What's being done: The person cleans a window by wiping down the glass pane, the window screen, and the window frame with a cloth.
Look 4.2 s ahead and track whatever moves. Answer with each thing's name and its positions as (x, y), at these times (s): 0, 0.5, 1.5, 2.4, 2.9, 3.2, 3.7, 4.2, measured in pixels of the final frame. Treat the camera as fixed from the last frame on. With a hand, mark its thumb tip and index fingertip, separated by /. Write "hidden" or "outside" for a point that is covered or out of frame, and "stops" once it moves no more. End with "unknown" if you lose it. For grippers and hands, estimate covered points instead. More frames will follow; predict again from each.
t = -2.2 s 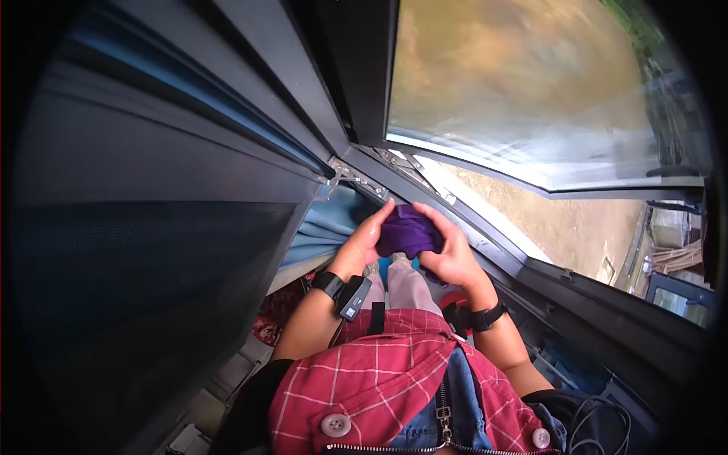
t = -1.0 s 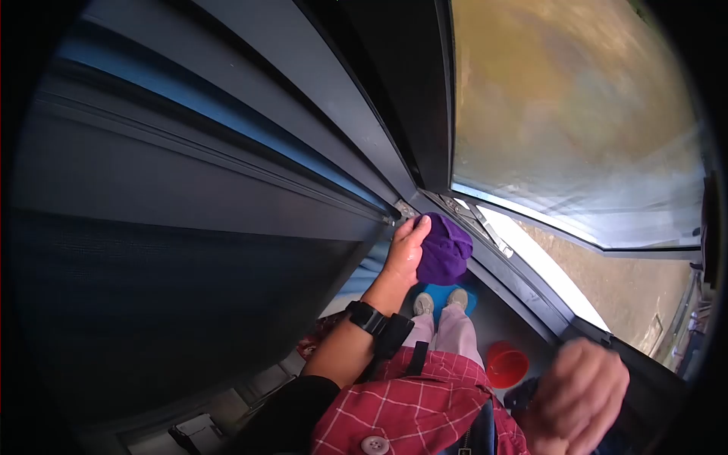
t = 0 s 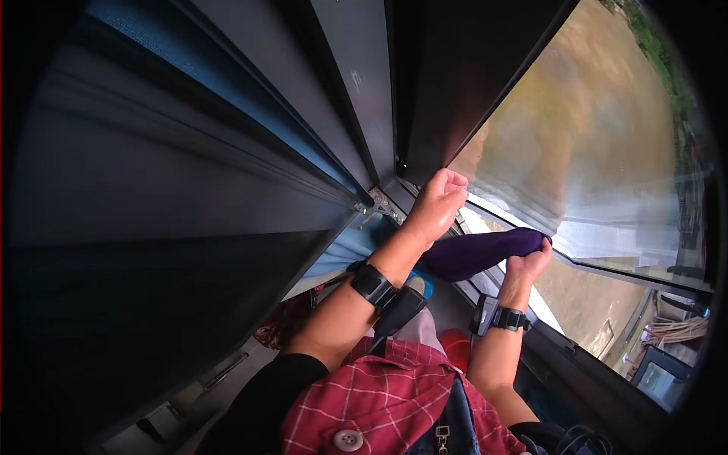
purple cloth: (483, 251) (484, 250) (462, 244) (443, 216) (415, 245) (438, 227) (436, 225) (435, 221)
glass window sash with dark frame: (574, 148) (583, 142) (585, 126) stops
left hand: (467, 188)/(464, 182) (478, 187)/(474, 178) (424, 263)/(426, 239) (416, 242)/(423, 238) (398, 253)/(403, 250) (401, 247)/(403, 248) (401, 242)/(403, 245) (404, 242)/(405, 243)
right hand: (541, 233)/(534, 223) (557, 217)/(552, 208) (484, 221)/(474, 202) (406, 195)/(409, 182) (407, 207)/(418, 189) (405, 188)/(410, 170) (401, 191)/(406, 175) (402, 188)/(405, 182)

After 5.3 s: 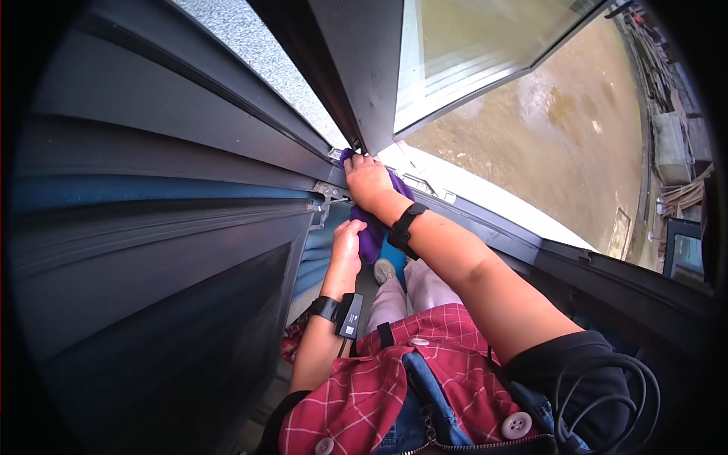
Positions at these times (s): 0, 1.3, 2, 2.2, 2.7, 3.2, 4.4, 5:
purple cloth: (371, 222) (407, 206) (474, 236) (498, 249) (413, 228) (379, 221) (412, 213) (418, 192)
left hand: (364, 222)/(367, 220) (409, 216)/(410, 219) (463, 256)/(463, 259) (480, 260)/(479, 263) (394, 243)/(394, 246) (371, 234)/(371, 229) (405, 227)/(408, 222) (396, 237)/(397, 235)
right hand: (356, 176)/(354, 161) (403, 168)/(399, 144) (491, 220)/(490, 208) (521, 228)/(524, 225) (437, 200)/(440, 199) (374, 185)/(372, 170) (413, 164)/(405, 142) (386, 175)/(390, 167)

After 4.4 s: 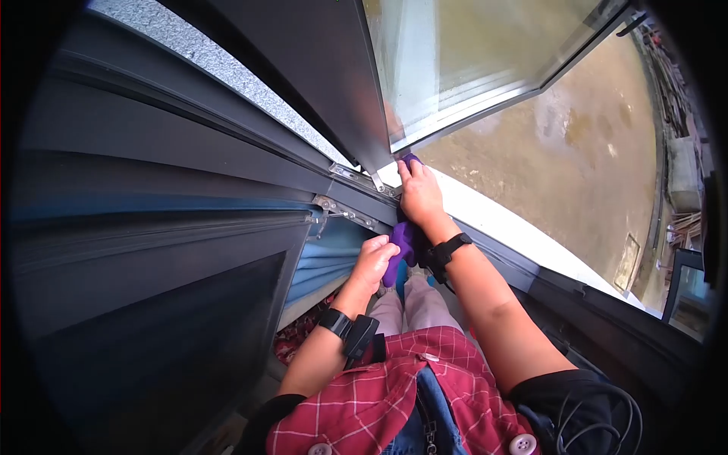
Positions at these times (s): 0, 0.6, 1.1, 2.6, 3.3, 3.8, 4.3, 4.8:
purple cloth: (405, 233) (414, 213) (456, 272) (453, 287) (474, 314) (390, 275) (393, 286) (470, 318)
left hand: (397, 247)/(400, 242) (388, 255)/(388, 254) (428, 307)/(423, 305) (428, 309)/(420, 306) (446, 325)/(441, 325) (387, 306)/(379, 306) (380, 304)/(372, 306) (445, 326)/(439, 326)
right hand: (411, 184)/(405, 161) (384, 193)/(389, 185) (479, 253)/(478, 232) (464, 249)/(459, 233) (508, 299)/(517, 291) (393, 254)/(395, 234) (420, 262)/(416, 245) (511, 314)/(512, 309)

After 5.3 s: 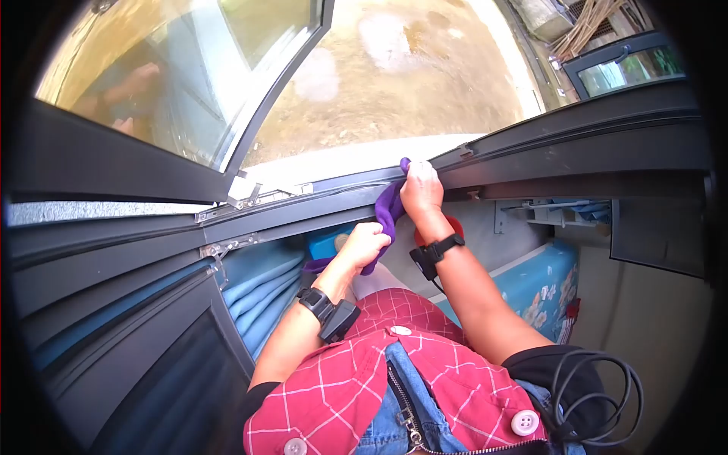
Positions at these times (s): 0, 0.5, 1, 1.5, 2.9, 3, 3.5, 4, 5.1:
purple cloth: (387, 210) (384, 204) (399, 207) (368, 228) (392, 227) (391, 227) (320, 244) (379, 233) (277, 272)
left hand: (388, 237)/(382, 243) (361, 226)/(364, 226) (400, 214)/(397, 220) (359, 233)/(360, 235) (387, 241)/(389, 243) (379, 245)/(384, 243) (323, 248)/(322, 251) (368, 246)/(369, 249) (285, 286)/(287, 284)
right hand: (413, 176)/(414, 165) (352, 188)/(352, 185) (413, 162)/(411, 161) (378, 183)/(376, 179) (418, 211)/(429, 200) (418, 211)/(428, 200) (341, 226)/(339, 220) (401, 205)/(408, 209) (268, 254)/(276, 247)

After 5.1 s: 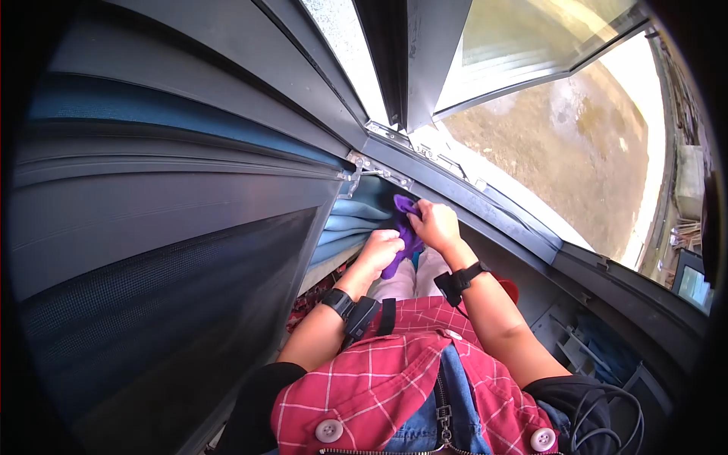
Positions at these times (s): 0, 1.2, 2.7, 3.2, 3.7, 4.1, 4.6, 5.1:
purple cloth: (405, 227) (363, 220) (433, 280) (395, 202) (325, 271) (450, 219) (481, 205) (490, 192)
mesh window screen with gray frame: (171, 318) (171, 318) (171, 318) (171, 318) (171, 318) (175, 336) (230, 323) (253, 297)
left hand: (400, 243)/(403, 243) (363, 230)/(365, 228) (445, 268)/(446, 274) (336, 267)/(344, 259) (280, 353)/(285, 351) (219, 385)/(218, 372) (222, 387)/(215, 370) (231, 396)/(215, 380)
right hand: (413, 208)/(422, 208) (369, 178)/(374, 174) (437, 297)/(434, 257) (390, 188)/(399, 175) (322, 288)/(317, 271) (468, 173)/(470, 162) (499, 163)/(498, 160) (505, 161)/(510, 157)

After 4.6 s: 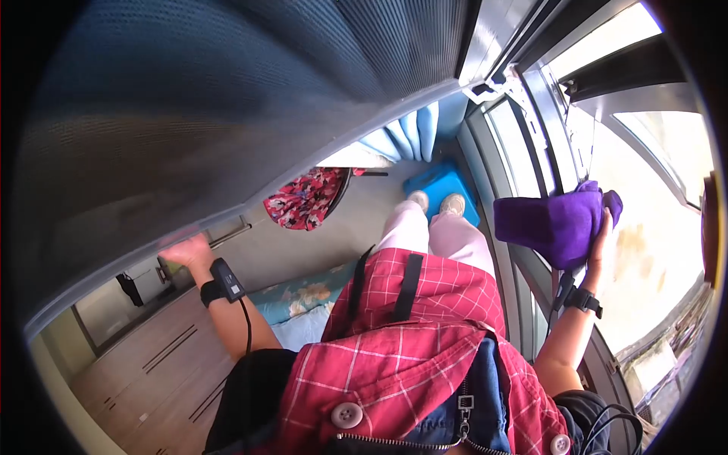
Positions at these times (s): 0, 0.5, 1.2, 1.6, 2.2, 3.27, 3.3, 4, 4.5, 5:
purple cloth: (560, 225) (572, 222) (569, 216) (563, 247) (555, 257) (546, 277) (543, 282) (291, 312) (433, 152) (433, 150)
mesh window screen with gray frame: (216, 97) (264, 120) (211, 54) (129, 56) (128, 63) hidden hidden (168, 179) (167, 200) (188, 228)
left hand: (148, 232)/(153, 205) (152, 253)/(145, 218) (154, 219)/(149, 196) (168, 247)/(157, 227) (158, 217)/(153, 192) (247, 361)/(226, 348) (246, 358)/(225, 347) (242, 334)/(220, 321) (250, 342)/(224, 321) (247, 339)/(227, 318)
right hand: (607, 207)/(600, 203) (613, 211)/(611, 211) (608, 250)/(629, 259) (606, 287)/(623, 298) (597, 295)/(607, 298) (582, 296)/(600, 305) (578, 300)/(596, 306) (293, 306)/(293, 319) (454, 126)/(499, 134) (439, 160)/(452, 151)

